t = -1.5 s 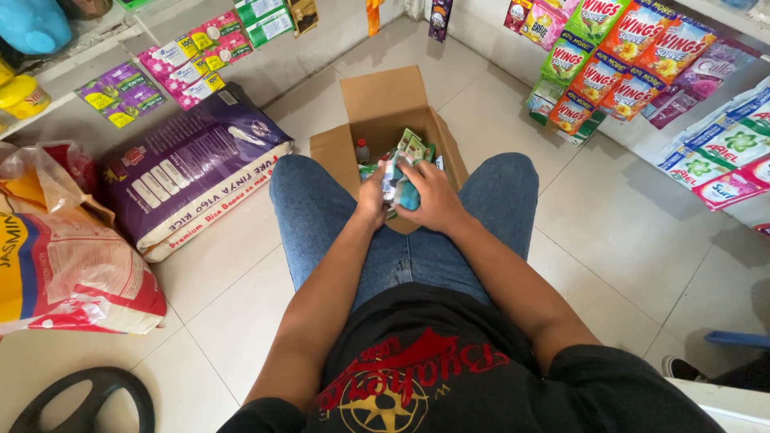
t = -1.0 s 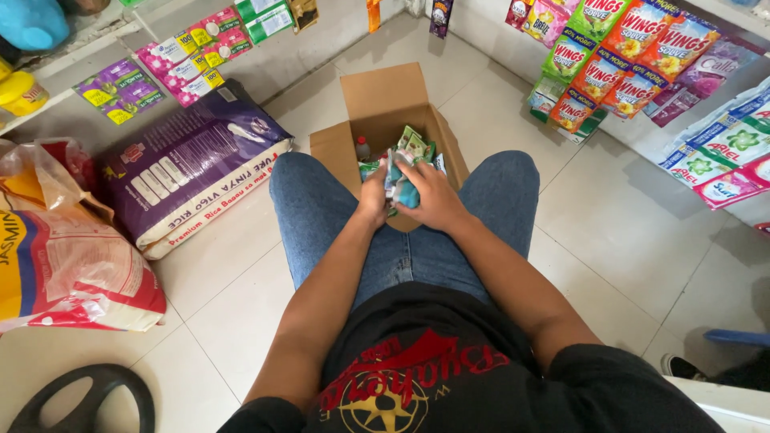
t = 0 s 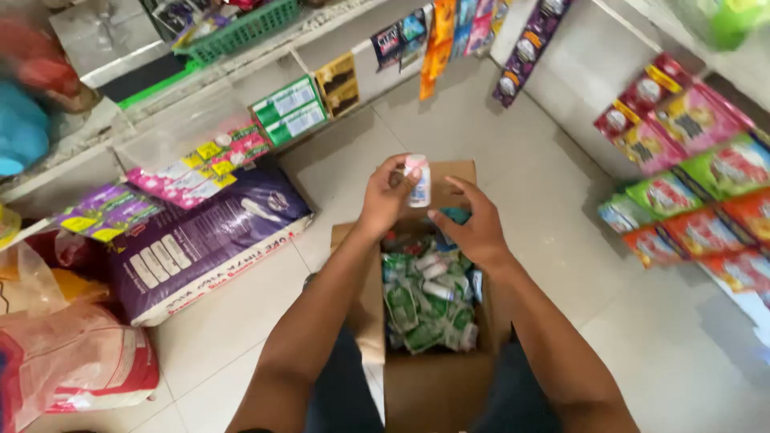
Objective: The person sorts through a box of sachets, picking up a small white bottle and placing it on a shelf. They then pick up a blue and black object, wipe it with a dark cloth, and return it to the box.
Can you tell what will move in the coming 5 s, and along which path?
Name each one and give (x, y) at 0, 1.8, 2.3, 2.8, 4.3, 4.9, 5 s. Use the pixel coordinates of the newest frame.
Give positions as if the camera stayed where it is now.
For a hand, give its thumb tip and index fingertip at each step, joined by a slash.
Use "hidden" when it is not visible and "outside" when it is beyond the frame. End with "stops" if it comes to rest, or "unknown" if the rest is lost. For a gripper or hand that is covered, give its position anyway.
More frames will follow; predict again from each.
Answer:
blue and dark grey cloth: (454, 219) hidden hidden outside (502, 359) (527, 384) (526, 380)
left hand: (418, 174)/(419, 163) outside outside outside (473, 358)/(463, 308) (473, 329)/(472, 305) (469, 329)/(471, 304)

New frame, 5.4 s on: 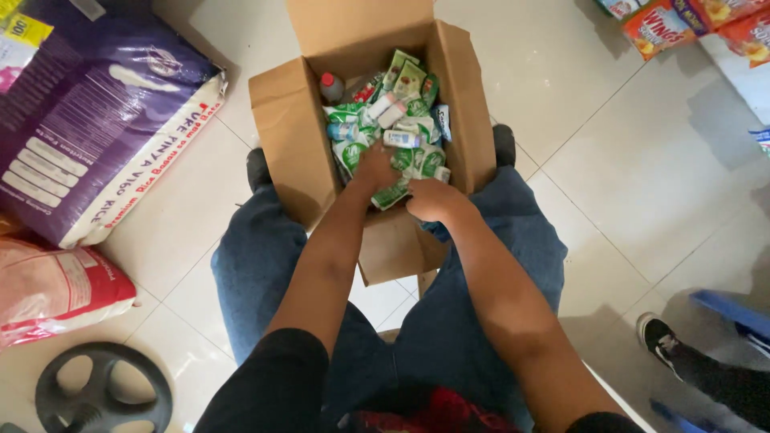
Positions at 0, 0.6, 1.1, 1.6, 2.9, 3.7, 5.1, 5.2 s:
blue and dark grey cloth: (436, 229) (433, 230) (414, 199) (400, 230) (362, 308) (356, 325) (361, 304) (361, 307)
small white bottle with pink cap: (391, 114) (402, 112) (370, 118) (323, 205) (353, 247) (355, 246) (360, 254) (361, 253)
left hand: (399, 172)/(394, 146) (416, 148)/(404, 118) (388, 144)/(379, 128) (334, 220)/(306, 195) (362, 260)/(366, 236) (349, 245)/(360, 230) (357, 263)/(368, 234) (357, 261)/(369, 233)
right hand: (413, 199)/(413, 191) (410, 207)/(409, 192) (399, 172)/(400, 168) (422, 223)/(422, 204) (362, 318)/(347, 313) (351, 333)/(341, 323) (367, 316)/(350, 313) (366, 318)/(348, 315)

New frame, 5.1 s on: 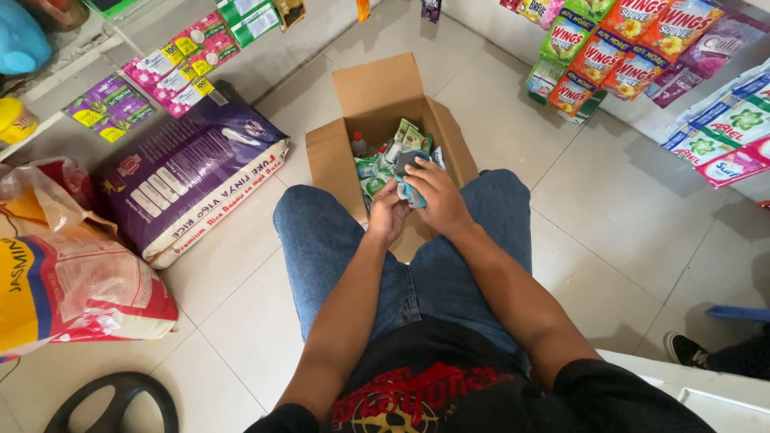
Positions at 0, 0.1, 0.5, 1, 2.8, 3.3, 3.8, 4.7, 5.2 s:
blue and dark grey cloth: (410, 176) (411, 175) (411, 175) (409, 178) (417, 214) (422, 207) (415, 191) stops
left hand: (400, 192)/(406, 173) (400, 192)/(407, 172) (402, 192)/(407, 172) (400, 192)/(400, 170) (409, 204)/(404, 205) (412, 200)/(409, 197) (399, 188)/(411, 184) (410, 181)/(418, 171) (414, 198)/(417, 183)

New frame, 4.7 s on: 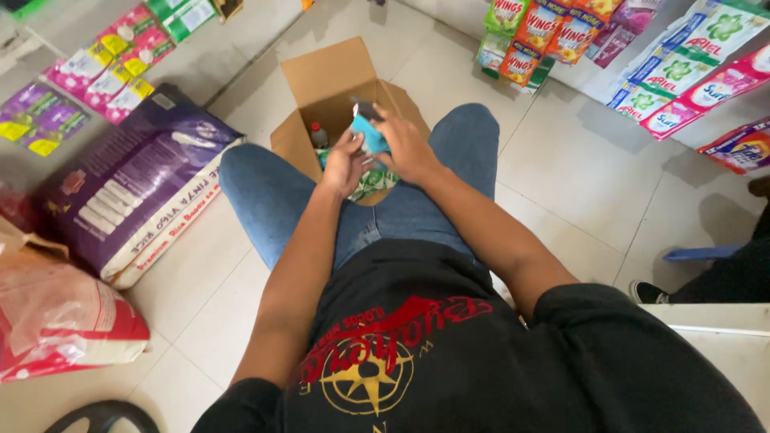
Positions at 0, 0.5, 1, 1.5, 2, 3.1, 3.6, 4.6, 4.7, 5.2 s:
blue and dark grey cloth: (368, 132) (366, 138) (369, 137) (371, 140) (370, 137) (371, 150) stops
left hand: (359, 134)/(368, 124) (366, 153)/(369, 139) (371, 152)/(374, 138) (372, 155)/(376, 144) (373, 155)/(374, 142) (351, 143)/(366, 139) (357, 143)/(368, 134) (360, 145)/(369, 133) (361, 145)/(370, 137) (364, 152)/(366, 131)
right hand: (374, 157)/(371, 117) (381, 170)/(366, 133) (380, 168)/(366, 132) (382, 169)/(367, 132) (381, 166)/(367, 132) (375, 166)/(366, 141) (374, 166)/(366, 131) (376, 166)/(368, 138) stops

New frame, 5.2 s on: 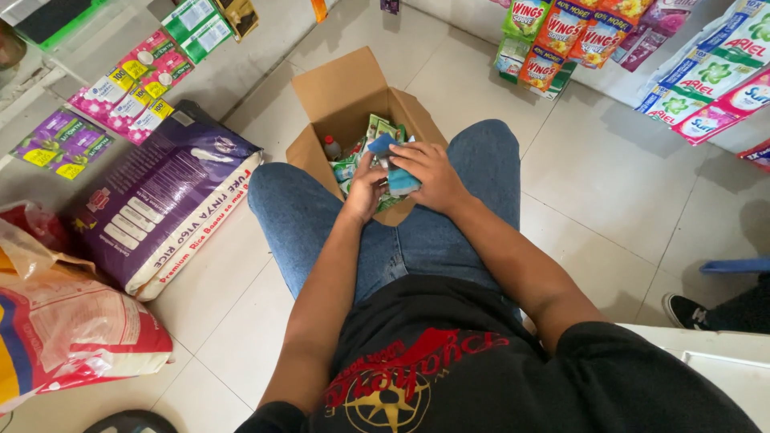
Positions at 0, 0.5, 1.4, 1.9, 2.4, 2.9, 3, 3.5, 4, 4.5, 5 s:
left hand: (384, 171)/(385, 148) (389, 179)/(384, 150) (395, 184)/(379, 144) (396, 186)/(379, 146) (399, 187)/(385, 145) stops
right hand: (405, 186)/(393, 159) (397, 192)/(385, 156) (407, 192)/(387, 168) (403, 194)/(387, 159) (404, 189)/(388, 158) (402, 193)/(394, 151) (403, 193)/(396, 149) (402, 193)/(398, 145) (401, 191)/(400, 144) (399, 192)/(402, 140) (403, 189)/(398, 145)

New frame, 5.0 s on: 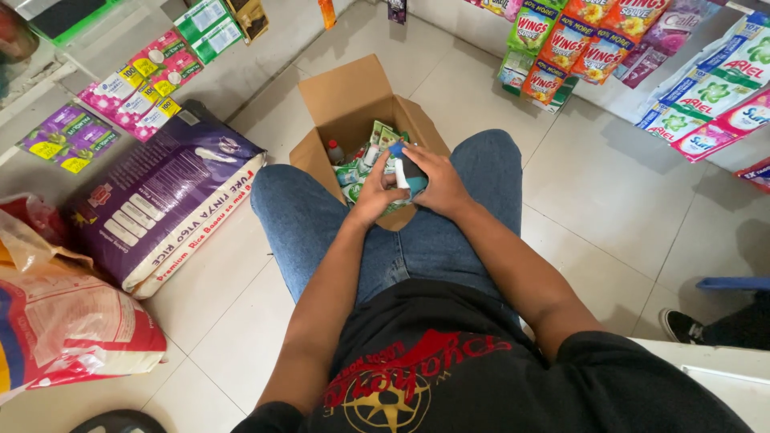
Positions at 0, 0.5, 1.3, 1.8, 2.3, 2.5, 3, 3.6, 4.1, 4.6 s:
blue and dark grey cloth: (410, 172) (409, 173) (412, 175) (411, 180) (410, 176) (405, 170) (405, 176) (397, 174) stops
small white bottle with pink cap: (398, 173) (398, 175) (399, 178) (399, 178) (397, 175) (395, 172) (389, 162) (387, 162) stops
left hand: (408, 193)/(393, 146) (408, 195)/(396, 150) (407, 200)/(398, 153) (409, 196)/(412, 168) (410, 187)/(404, 165) (403, 176)/(399, 161) (386, 163)/(397, 158) (384, 162)/(395, 158) (379, 160)/(392, 157) (385, 166)/(394, 160)
right hand: (407, 193)/(404, 149) (411, 196)/(401, 153) (410, 201)/(403, 149) (406, 203)/(402, 159) (408, 200)/(398, 154) (413, 196)/(399, 152) (409, 196)/(394, 169) (407, 195)/(396, 178) (399, 194)/(389, 159) (401, 191)/(389, 160)

